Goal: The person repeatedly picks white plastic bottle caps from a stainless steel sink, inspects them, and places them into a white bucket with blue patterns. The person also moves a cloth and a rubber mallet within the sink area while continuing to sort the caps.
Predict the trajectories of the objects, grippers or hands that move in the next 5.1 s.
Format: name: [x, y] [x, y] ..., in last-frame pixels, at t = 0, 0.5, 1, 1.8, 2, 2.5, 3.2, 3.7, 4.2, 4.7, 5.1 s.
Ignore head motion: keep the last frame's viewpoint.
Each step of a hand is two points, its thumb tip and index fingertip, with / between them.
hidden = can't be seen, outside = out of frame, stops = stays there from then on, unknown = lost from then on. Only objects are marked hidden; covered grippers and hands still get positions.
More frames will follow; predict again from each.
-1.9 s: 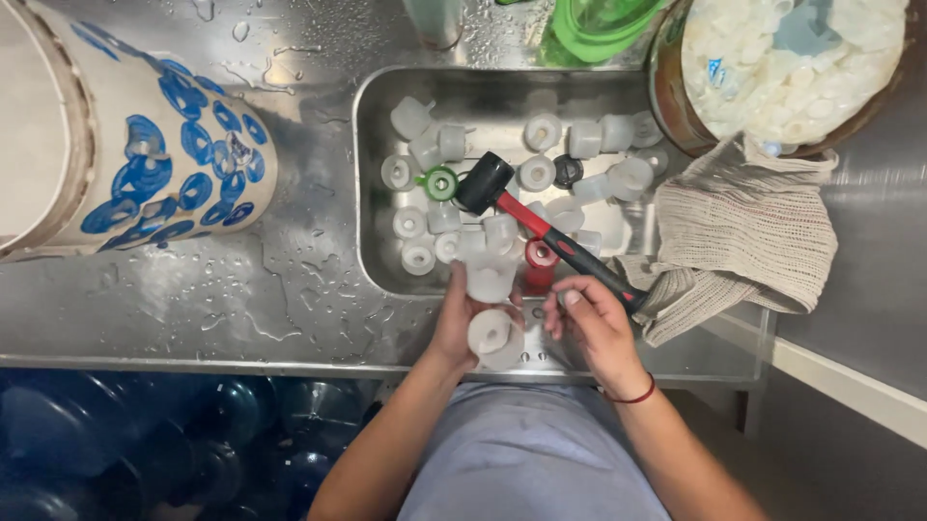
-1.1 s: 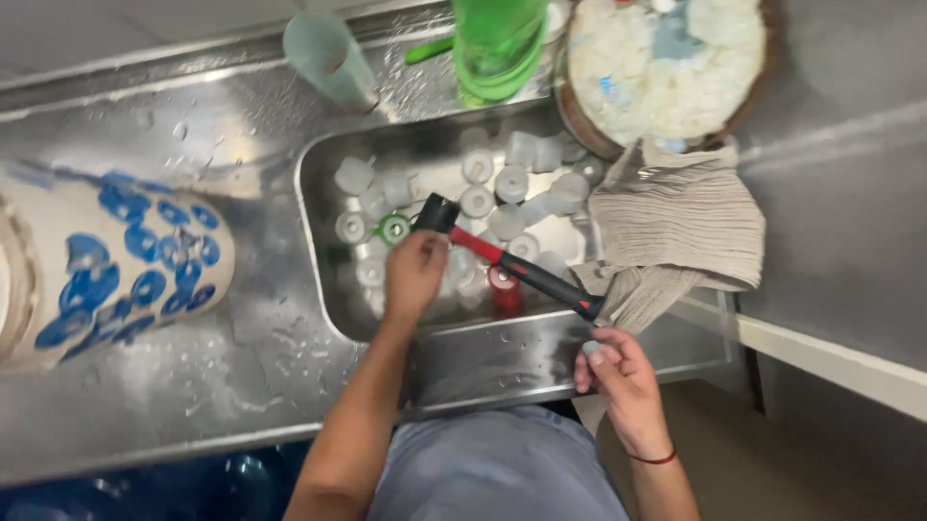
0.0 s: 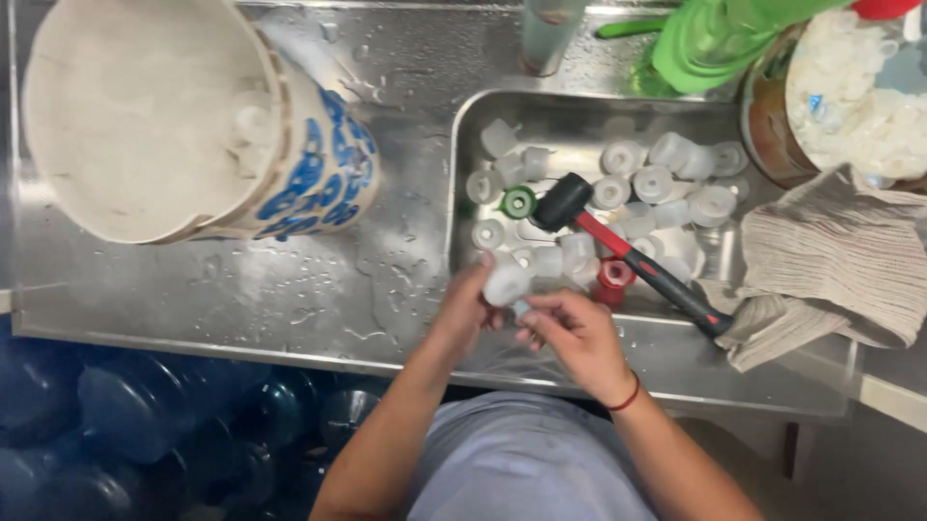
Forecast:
white plastic bottle cap: [505, 282] [429, 313] [289, 337] hidden hidden hidden hidden hidden hidden hidden hidden
white plastic bottle cap: hidden hidden hidden hidden [524, 263] [530, 286] [529, 293] [421, 319] [164, 118] hidden hidden
white plastic bottle cap: [496, 267] [496, 267] [496, 267] [496, 267] [496, 267] [496, 267] [496, 267] [496, 267] [496, 267] [496, 265] [544, 275]
left hand: [490, 256]/[506, 279] [436, 292]/[436, 320] [281, 360]/[290, 311] [516, 269]/[515, 273] [509, 281]/[509, 279] [518, 291]/[523, 298] [529, 275]/[529, 301] [417, 319]/[422, 319] [327, 270]/[314, 242] [483, 273]/[487, 273] [543, 278]/[537, 283]
right hand: [526, 319]/[522, 301] [420, 335]/[414, 283] [361, 347]/[381, 261] [638, 359]/[628, 344] [844, 251]/[832, 241] [868, 98]/[893, 80] [524, 317]/[545, 260] [427, 330]/[430, 295] [511, 368]/[504, 354] [706, 335]/[699, 317] [840, 94]/[854, 82]

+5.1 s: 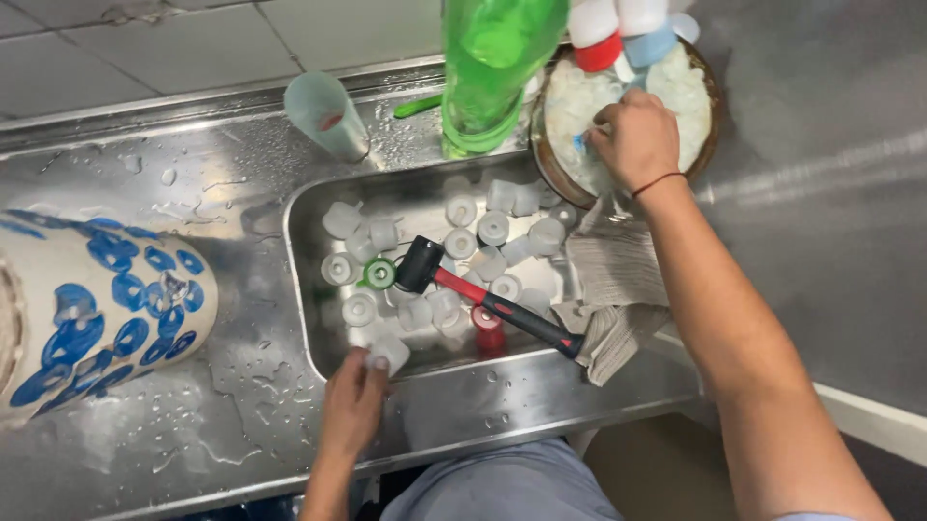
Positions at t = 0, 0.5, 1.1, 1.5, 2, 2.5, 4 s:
white plastic bottle cap: [387, 355] [398, 347] [334, 400] [171, 483] outside hidden hidden
white plastic bottle cap: [358, 308] [358, 308] [358, 308] [358, 308] [358, 308] [355, 307] [396, 358]
left hand: [382, 360]/[387, 361] [383, 333]/[410, 339] [364, 371]/[375, 389] [190, 488]/[197, 451] [32, 463]/[23, 435] [348, 332]/[356, 328] [368, 323]/[407, 339]
right hand: [593, 133]/[600, 122] [471, 334]/[456, 311] [330, 422]/[339, 379] [234, 460]/[228, 411] [380, 449]/[377, 428] [524, 397]/[518, 381] [438, 365]/[430, 352]

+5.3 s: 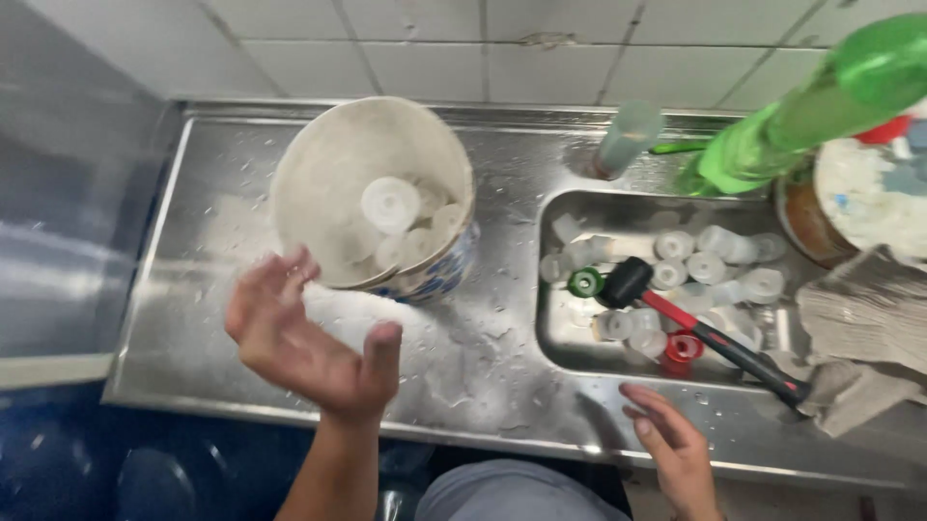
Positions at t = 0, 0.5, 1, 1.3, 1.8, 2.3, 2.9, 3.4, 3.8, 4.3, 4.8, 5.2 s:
white plastic bottle cap: [556, 266] [556, 266] [579, 285] [617, 348] [677, 345] [629, 361] [404, 199] hidden hidden hidden hidden hidden
white plastic bottle cap: [578, 252] [578, 252] [578, 252] [578, 252] [578, 252] [578, 252] [578, 252] [578, 252] [583, 256] [629, 322] [681, 356] [650, 363]
left hand: [385, 330]/[278, 293] [561, 303]/[564, 270] [573, 303]/[564, 302] [603, 350]/[598, 364] [659, 319]/[677, 334] [609, 350]/[625, 365] [378, 352]/[285, 281] [587, 273]/[576, 253] [585, 267]/[570, 248] [627, 335]/[605, 306] [657, 332]/[690, 369] [645, 350]/[650, 374]
right hand: [639, 422]/[628, 398] [740, 451]/[724, 433] outside [909, 205]/[923, 205] [774, 351]/[777, 347] [631, 369]/[630, 344] [591, 410]/[585, 379] [726, 430]/[708, 414] [911, 340]/[907, 325] outside [743, 383]/[739, 373] [657, 379]/[655, 330]

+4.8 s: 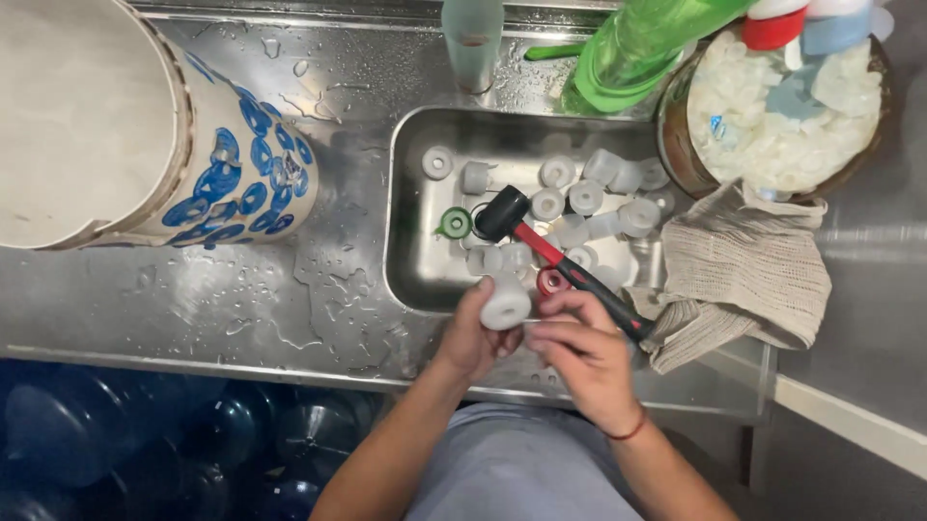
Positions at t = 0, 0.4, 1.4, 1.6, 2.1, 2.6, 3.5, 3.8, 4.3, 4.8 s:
white plastic bottle cap: [505, 305] [461, 317] hidden hidden hidden hidden hidden hidden hidden hidden
white plastic bottle cap: [437, 162] [437, 162] [437, 162] [437, 162] [458, 163] [448, 249] [439, 277] [444, 282] [407, 305] [377, 311]
left hand: [484, 281]/[518, 317] [468, 300]/[478, 323] [396, 243]/[401, 227] [441, 219]/[448, 208] [453, 185]/[455, 178] [427, 252]/[464, 259] [414, 260]/[451, 272] [423, 256]/[459, 278] [417, 281]/[423, 309] [385, 296]/[398, 318]
right hand: [534, 342]/[531, 331] [444, 338]/[453, 286] [472, 375]/[476, 349] [536, 389]/[538, 365] [798, 249]/[803, 238] [809, 124]/[816, 129] unknown

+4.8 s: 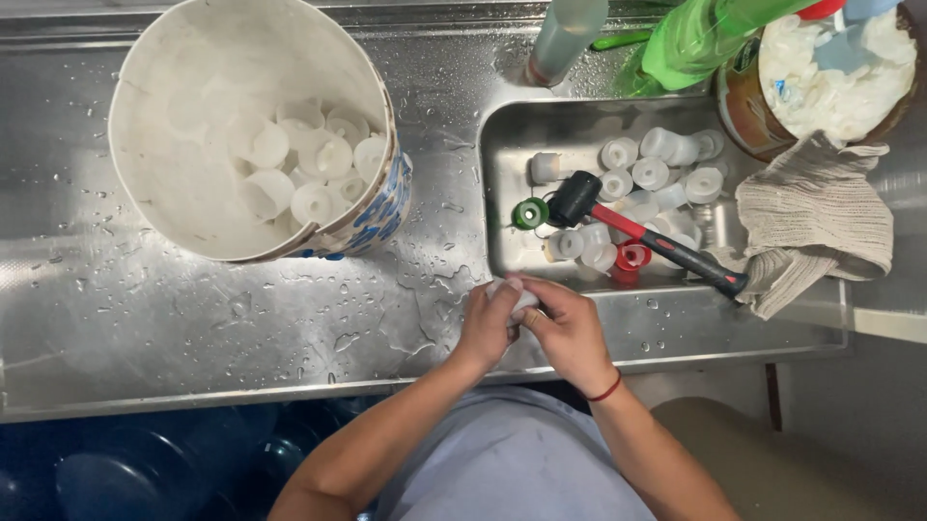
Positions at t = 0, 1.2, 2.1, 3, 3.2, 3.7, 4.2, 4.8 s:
white plastic bottle cap: [563, 245] [551, 237] [581, 264] [490, 299] [335, 150] [341, 114] hidden hidden
left hand: [517, 281]/[527, 302] [570, 254]/[563, 256] [584, 237]/[608, 255] [499, 318]/[488, 282] [333, 298]/[168, 185] [453, 402]/[459, 375] [573, 272]/[589, 264] [586, 269]/[589, 265]
right hand: [512, 308]/[511, 282] [753, 307]/[739, 294] [733, 253]/[732, 221] [538, 326]/[539, 266] [549, 323]/[538, 296] [594, 384]/[584, 368] [657, 359]/[645, 342] [890, 160]/[894, 149]

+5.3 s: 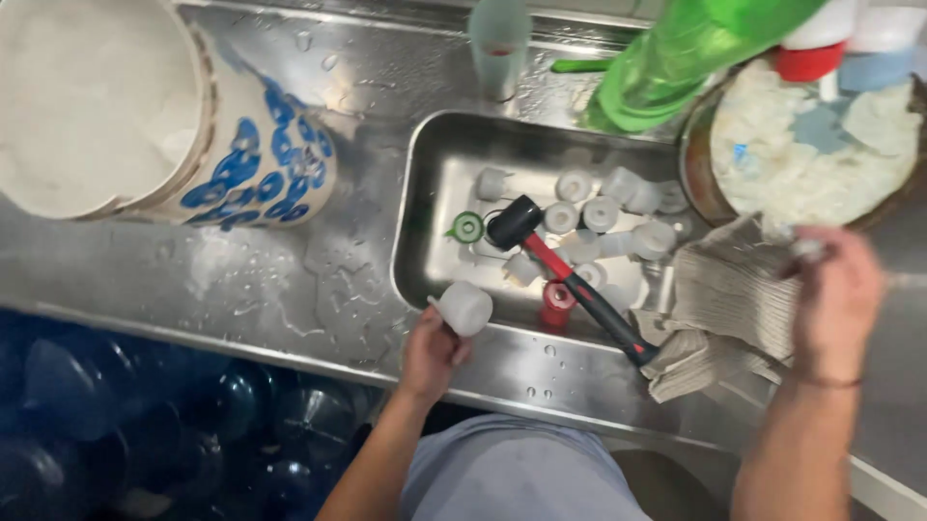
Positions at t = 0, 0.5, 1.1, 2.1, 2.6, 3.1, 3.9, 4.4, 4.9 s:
white plastic bottle cap: [463, 308] [489, 327] [376, 330] [189, 88] stops
white plastic bottle cap: [523, 268] [523, 268] [523, 268] [523, 268] [504, 282] [469, 323] [428, 340] [354, 353] [318, 326]
small white plug: [805, 247] [491, 347] hidden hidden hidden hidden hidden hidden hidden
left hand: [442, 313]/[461, 312] [481, 303]/[491, 328] [337, 319]/[347, 340] [485, 289]/[500, 274] [497, 276]/[505, 265] [461, 310]/[487, 293] [454, 342]/[468, 328] [396, 353]/[407, 350] [318, 295]/[350, 324]
right hand: [794, 256]/[782, 235] [487, 355]/[513, 322] [323, 349]/[333, 318] [479, 412]/[480, 393] [792, 287]/[801, 274] [822, 229]/[834, 211] [428, 362]/[441, 347] [304, 376]/[309, 325] [296, 342]/[307, 301]

